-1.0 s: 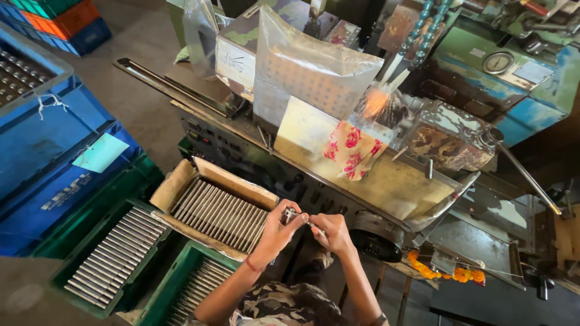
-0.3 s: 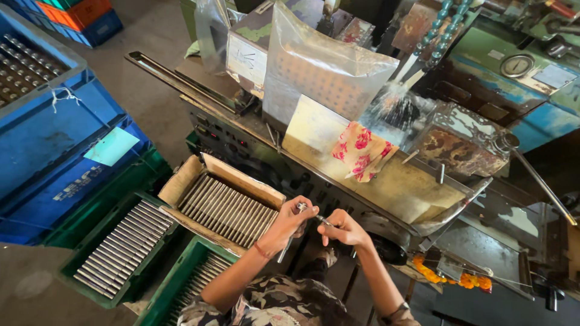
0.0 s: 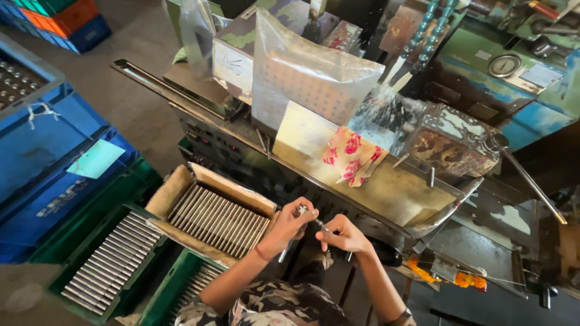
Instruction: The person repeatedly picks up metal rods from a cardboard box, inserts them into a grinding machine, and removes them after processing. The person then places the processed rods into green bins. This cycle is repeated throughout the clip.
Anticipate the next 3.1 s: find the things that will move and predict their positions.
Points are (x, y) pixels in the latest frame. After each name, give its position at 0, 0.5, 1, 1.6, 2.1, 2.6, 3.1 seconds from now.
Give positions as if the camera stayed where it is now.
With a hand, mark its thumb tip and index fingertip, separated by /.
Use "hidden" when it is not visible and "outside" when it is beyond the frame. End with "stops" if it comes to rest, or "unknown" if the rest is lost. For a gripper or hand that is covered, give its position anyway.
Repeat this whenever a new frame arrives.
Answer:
metal rod with clamp: (291, 237) (313, 171) (385, 124) (375, 123) (374, 125) (376, 119) (384, 115)
long steel tailstock lever: (534, 185) (534, 185) (523, 189) (521, 192) (521, 193) (519, 195) (523, 192)
left hand: (314, 212)/(309, 214) (320, 174)/(316, 163) (387, 98)/(384, 101) (376, 90)/(373, 93) (378, 95)/(374, 97) (379, 96)/(373, 93) (389, 90)/(382, 89)
right hand: (318, 235)/(326, 247) (466, 185)/(471, 191) (550, 204)/(550, 220) (559, 215)/(548, 226) (561, 217)/(550, 226) (556, 221)/(545, 234) (563, 217)/(554, 228)

